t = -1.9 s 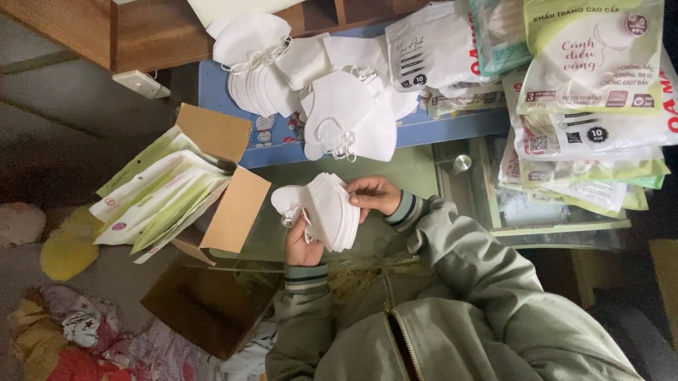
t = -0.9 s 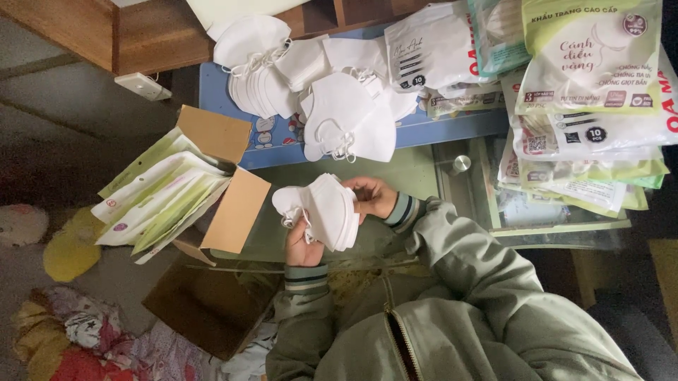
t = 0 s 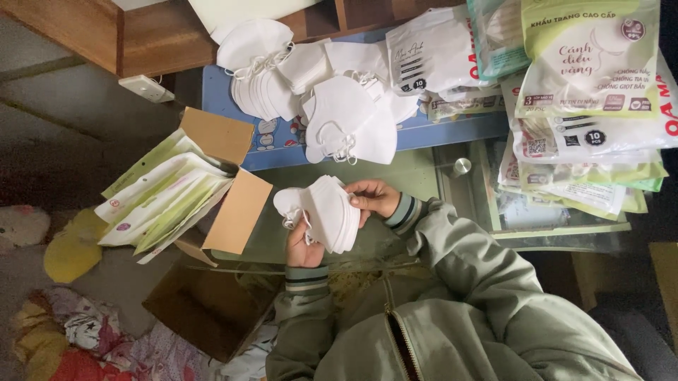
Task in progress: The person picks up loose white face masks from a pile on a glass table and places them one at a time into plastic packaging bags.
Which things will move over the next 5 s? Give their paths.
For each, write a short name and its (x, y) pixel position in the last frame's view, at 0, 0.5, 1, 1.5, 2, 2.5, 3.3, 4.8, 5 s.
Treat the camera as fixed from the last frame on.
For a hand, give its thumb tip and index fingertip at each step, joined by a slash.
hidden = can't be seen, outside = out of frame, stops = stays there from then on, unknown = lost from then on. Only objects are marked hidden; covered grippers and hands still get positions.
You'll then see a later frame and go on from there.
left hand: (305, 211)/(310, 199) (305, 211)/(309, 199) (306, 210)/(310, 198) (305, 211)/(310, 199) (305, 211)/(310, 200) (306, 212)/(311, 200) (319, 205)/(308, 195) (174, 237)/(176, 240) (183, 232)/(181, 235)
right hand: (351, 201)/(343, 192) (348, 206)/(337, 178) (349, 202)/(341, 190) (346, 204)/(335, 178) (348, 194)/(339, 187) (346, 206)/(337, 189) (347, 195)/(341, 168) (350, 196)/(343, 184) (348, 196)/(342, 183)

